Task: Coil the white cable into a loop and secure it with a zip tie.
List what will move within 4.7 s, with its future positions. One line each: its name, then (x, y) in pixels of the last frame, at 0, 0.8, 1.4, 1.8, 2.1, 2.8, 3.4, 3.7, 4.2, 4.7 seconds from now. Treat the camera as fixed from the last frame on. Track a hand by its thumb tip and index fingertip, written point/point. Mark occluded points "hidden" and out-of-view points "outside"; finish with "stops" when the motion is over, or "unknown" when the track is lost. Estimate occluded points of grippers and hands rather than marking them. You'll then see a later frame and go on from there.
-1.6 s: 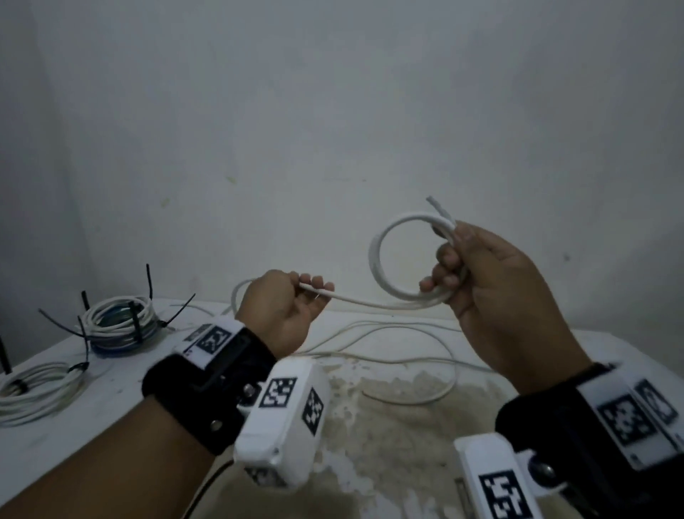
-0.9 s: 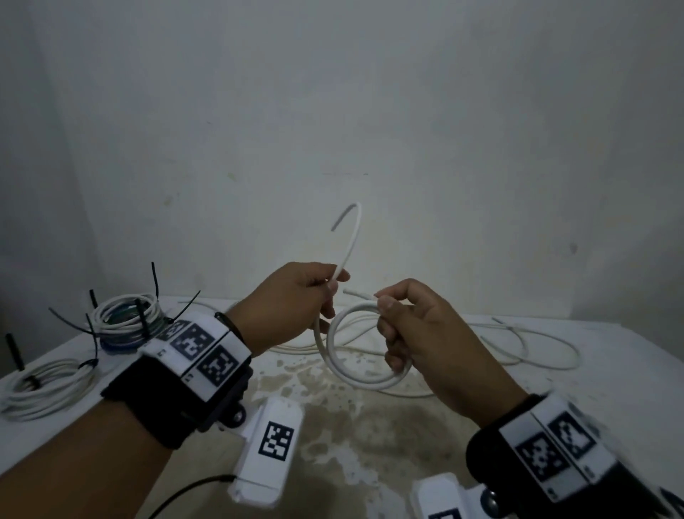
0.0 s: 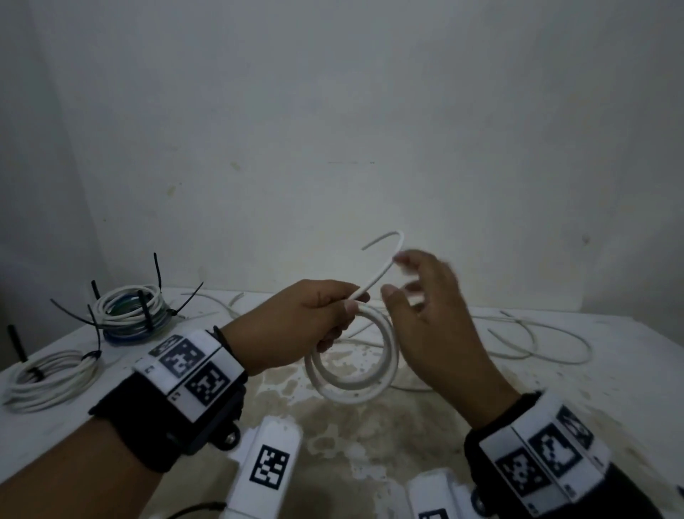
white cable: (353, 351) (358, 319) (350, 306) (355, 344) (357, 347) (394, 384) (477, 438) (476, 434) (483, 460) (469, 445)
left hand: (359, 299)/(368, 314) (332, 275)/(349, 271) (319, 274)/(340, 269) (321, 278)/(346, 300) (342, 280)/(357, 312) (377, 305)/(388, 349) (461, 339)/(476, 383) (445, 348)/(461, 380) (459, 392)/(466, 408) (438, 389)/(446, 400)
right hand: (383, 281)/(384, 263) (398, 277)/(377, 289) (389, 287)/(371, 283) (365, 298)/(345, 296) (369, 291)/(356, 293) (394, 331)/(386, 330) (461, 363)/(461, 377) (464, 363)/(465, 382) (481, 379)/(489, 404) outside

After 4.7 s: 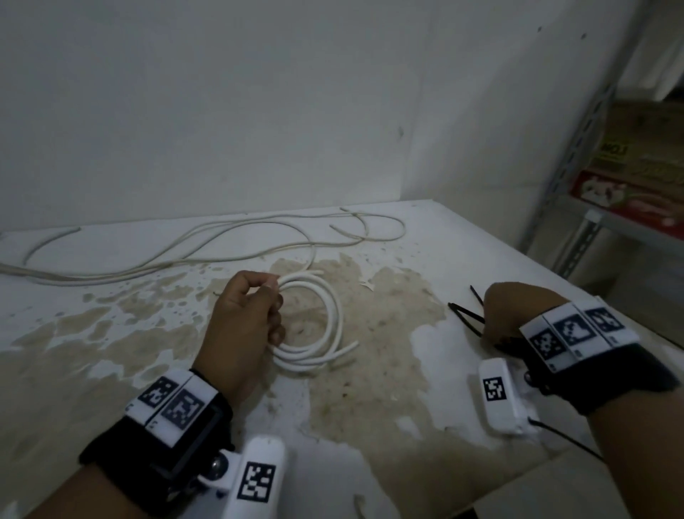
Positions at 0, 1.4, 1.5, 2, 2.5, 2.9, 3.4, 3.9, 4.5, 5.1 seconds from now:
white cable: (305, 321) (227, 313) (222, 313) (228, 312) (235, 317) (239, 317) (239, 317) (242, 316) (240, 312) (244, 316)
black zip tie: hidden (230, 272) (223, 270) (221, 262) (235, 268) (239, 265) (236, 265) (245, 275) (244, 269) (246, 268)
left hand: (271, 281)/(279, 288) (208, 266)/(217, 260) (201, 265)/(208, 257) (208, 262)/(216, 236) (215, 264)/(227, 246) (220, 266)/(237, 254) (223, 264)/(242, 253) (232, 265)/(244, 255) (224, 264)/(239, 256) (234, 266)/(245, 250)
right hand: (483, 335)/(497, 322) (237, 271)/(218, 280) (229, 264)/(220, 269) (222, 257)/(211, 246) (243, 253)/(229, 248) (244, 249)/(230, 238) (235, 251)/(223, 242) (239, 252)/(232, 248) (248, 244)/(240, 235) (247, 248)/(237, 240)

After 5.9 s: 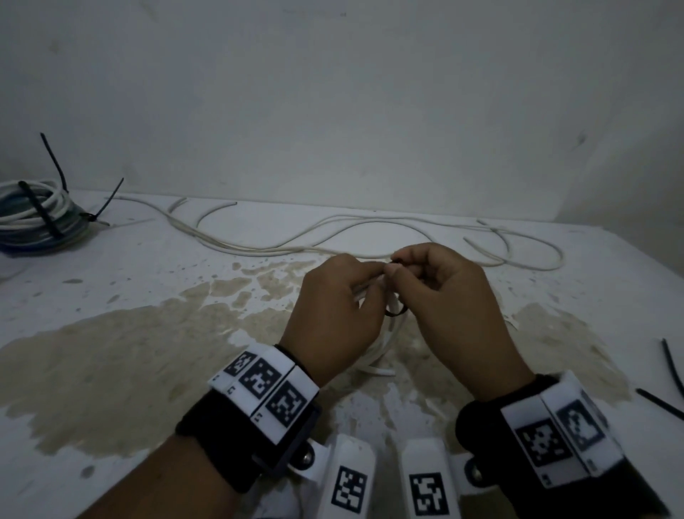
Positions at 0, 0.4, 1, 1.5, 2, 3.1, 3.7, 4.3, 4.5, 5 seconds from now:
white cable: (385, 332) (386, 333) (389, 336) (389, 337) (401, 329) (325, 280) outside outside outside outside
black zip tie: (395, 289) (397, 283) (397, 278) (409, 262) (410, 264) (384, 221) (2, 255) outside outside outside
left hand: (382, 273)/(398, 271) (380, 274)/(395, 284) (382, 275)/(400, 258) (395, 278)/(399, 275) (385, 278)/(396, 272) (272, 234)/(315, 262) outside outside outside outside
right hand: (389, 263)/(388, 261) (388, 267)/(387, 275) (398, 261)/(392, 269) (430, 237)/(426, 239) (408, 259)/(403, 265) (370, 233)/(357, 235) outside outside outside outside

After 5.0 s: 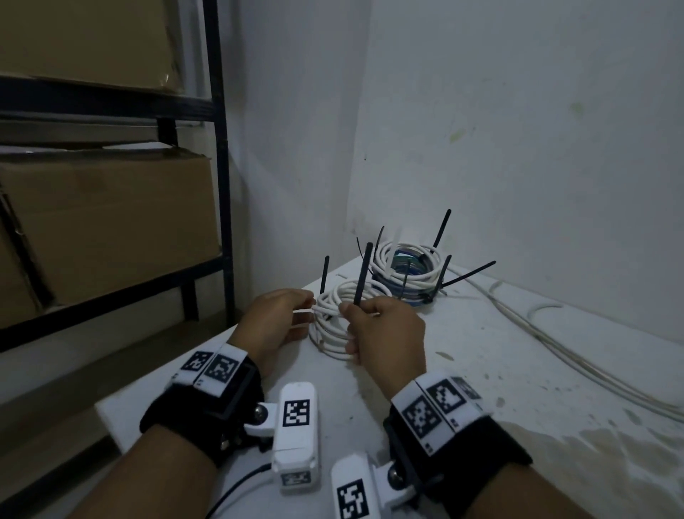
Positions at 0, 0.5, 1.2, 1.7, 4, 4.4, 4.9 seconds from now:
white cable: (344, 306) (351, 309) (519, 356) stops
black zip tie: (363, 276) (352, 295) hidden hidden (419, 318) stops
off-white cable: (604, 376) (604, 376) (604, 376) (604, 376) outside outside outside
left hand: (306, 293)/(319, 298) (313, 300)/(327, 302) (475, 237)/(507, 240) outside outside outside unknown
right hand: (343, 300)/(346, 322) (333, 321)/(341, 347) outside outside unknown

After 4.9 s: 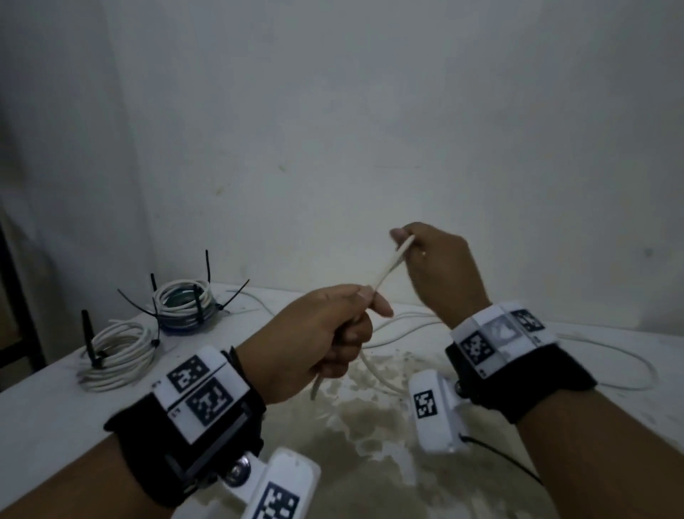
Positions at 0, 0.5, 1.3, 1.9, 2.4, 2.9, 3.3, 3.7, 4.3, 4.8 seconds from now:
off-white cable: (393, 263) (322, 263) (298, 279) (328, 270) (274, 214) (280, 328) (323, 290) (331, 322) (349, 324) (418, 218)
left hand: (366, 289)/(386, 313) (211, 159)/(245, 166) (288, 266)/(306, 278) (304, 276)/(313, 306) (195, 178)/(209, 193) (262, 218)/(277, 243) (322, 266)/(332, 305) (323, 270)/(338, 305) (333, 259)/(334, 273) (430, 328)/(464, 397)
right hand: (395, 231)/(393, 246) (327, 321)/(332, 346) (313, 266)/(318, 274) (361, 231)/(367, 248) (364, 306)/(361, 292) (346, 341)/(330, 346) (339, 279)/(329, 279) (332, 272)/(321, 279) (335, 267)/(321, 284) (451, 180)/(426, 194)

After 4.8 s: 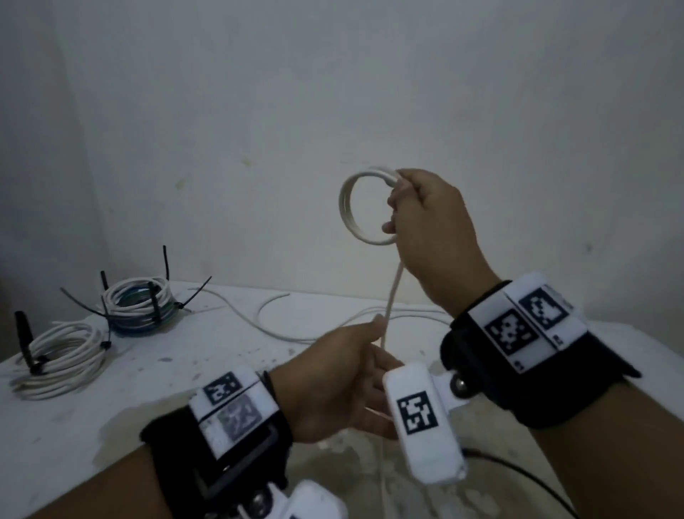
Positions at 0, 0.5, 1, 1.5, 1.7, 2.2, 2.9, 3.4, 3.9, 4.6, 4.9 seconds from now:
off-white cable: (374, 212) (423, 283) (380, 344) (390, 372) (392, 378) (380, 368) (401, 346) (408, 387) (458, 380) (510, 460) (518, 483)
left hand: (385, 319)/(417, 386) (308, 269)/(317, 271) (357, 279)/(367, 290) (392, 331)/(397, 349) (404, 343)/(398, 359) (391, 335)/(392, 348) (375, 317)/(396, 318) (382, 323)/(395, 342) (424, 326)/(449, 354) (488, 389)/(504, 415) (497, 411)/(518, 424)
right hand: (402, 174)/(380, 188) (459, 266)/(446, 262) (407, 320)/(386, 330) (402, 341)/(398, 351) (403, 342)/(404, 352) (423, 331)/(413, 329) (437, 324)/(407, 331) (420, 348)/(402, 348) (473, 342)/(459, 337) (513, 395)/(496, 404) (506, 405)/(512, 421)

